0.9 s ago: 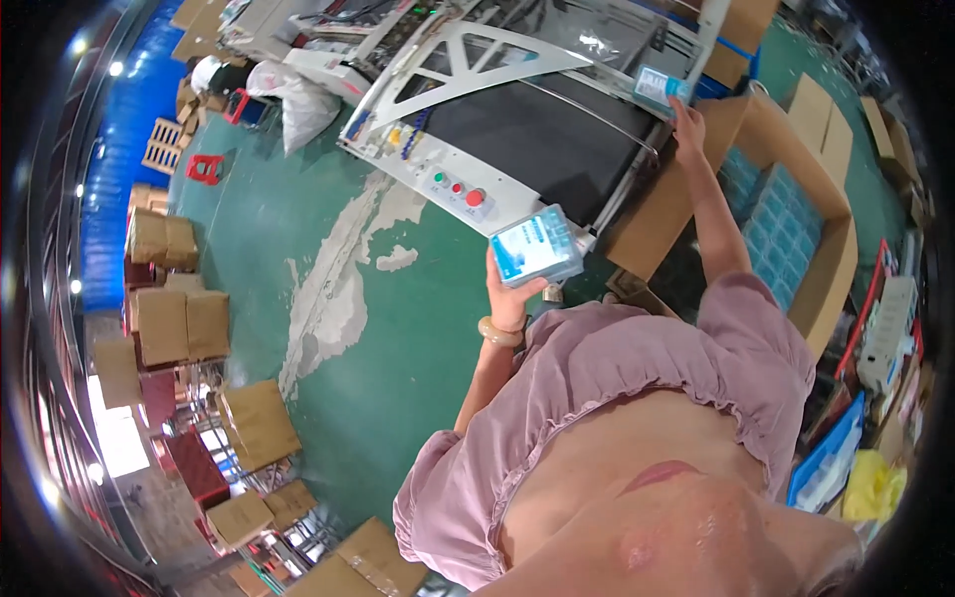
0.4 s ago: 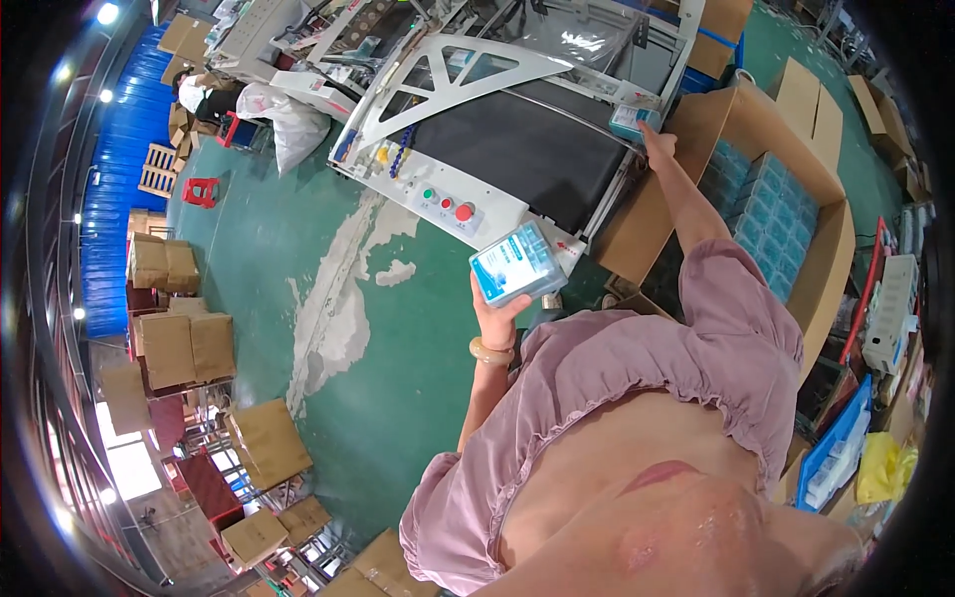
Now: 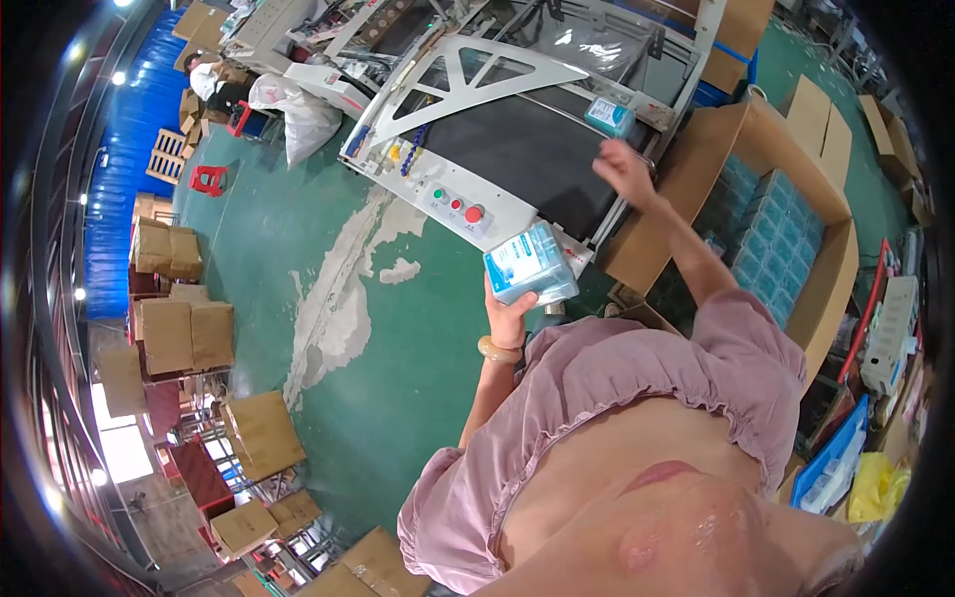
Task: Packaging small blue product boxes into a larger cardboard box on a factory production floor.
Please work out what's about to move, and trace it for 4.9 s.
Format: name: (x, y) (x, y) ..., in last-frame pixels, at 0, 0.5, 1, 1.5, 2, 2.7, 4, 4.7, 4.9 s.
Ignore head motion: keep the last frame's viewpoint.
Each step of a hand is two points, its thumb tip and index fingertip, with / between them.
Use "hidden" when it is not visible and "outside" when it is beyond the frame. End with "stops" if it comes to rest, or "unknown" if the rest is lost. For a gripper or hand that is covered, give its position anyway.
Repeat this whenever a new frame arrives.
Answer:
small blue product box: (524, 260) (549, 251) (585, 197) (654, 135) (633, 131) (562, 99) (562, 99) hidden hidden
small blue product box: (549, 288) (560, 297) (563, 290) (549, 286) (547, 287) (552, 279) (642, 133) (606, 97) (606, 97)
left hand: (537, 296)/(502, 258) (530, 265)/(543, 253) (540, 266)/(547, 251) (517, 274)/(527, 261) (513, 274)/(524, 260) (525, 256)/(543, 251) (514, 281)/(523, 275) (565, 256)/(572, 254) (583, 256)/(590, 254)
right hand: (596, 170)/(602, 147) (581, 268)/(575, 216) (604, 212)/(610, 181) (657, 133)/(685, 151) (640, 130)/(655, 147) (588, 291)/(572, 254) (650, 129)/(673, 151) (689, 268)/(707, 238) (699, 258)/(716, 228)

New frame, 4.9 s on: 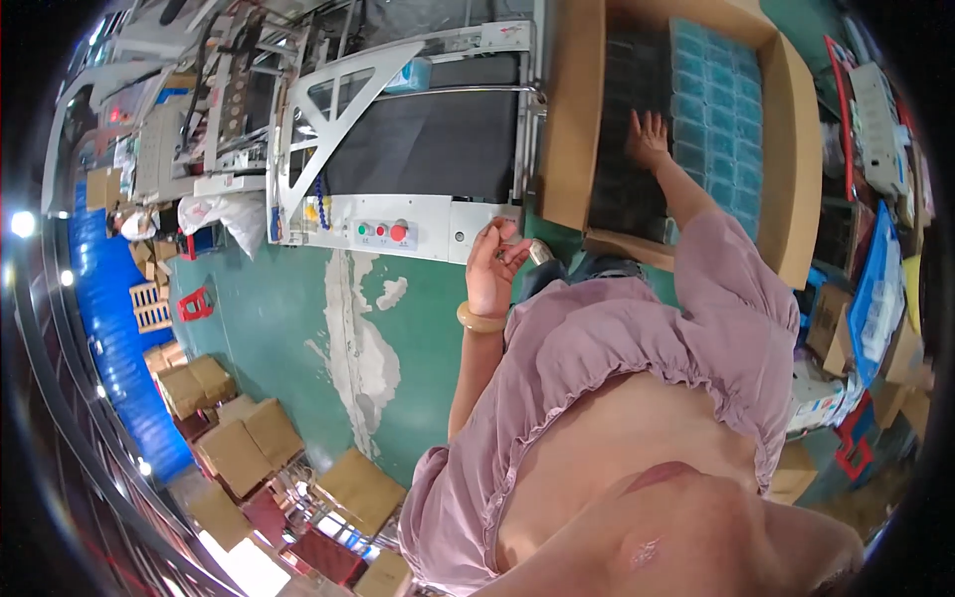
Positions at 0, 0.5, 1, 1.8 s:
small blue product box: hidden (544, 161) (475, 234) (492, 66)
left hand: (490, 232)/(502, 222) (493, 223)/(515, 205) (463, 244)/(446, 237) (453, 291)/(455, 280)
right hand: (633, 145)/(634, 107) (580, 158)/(539, 134) (493, 233)/(480, 200) (497, 57)/(518, 62)

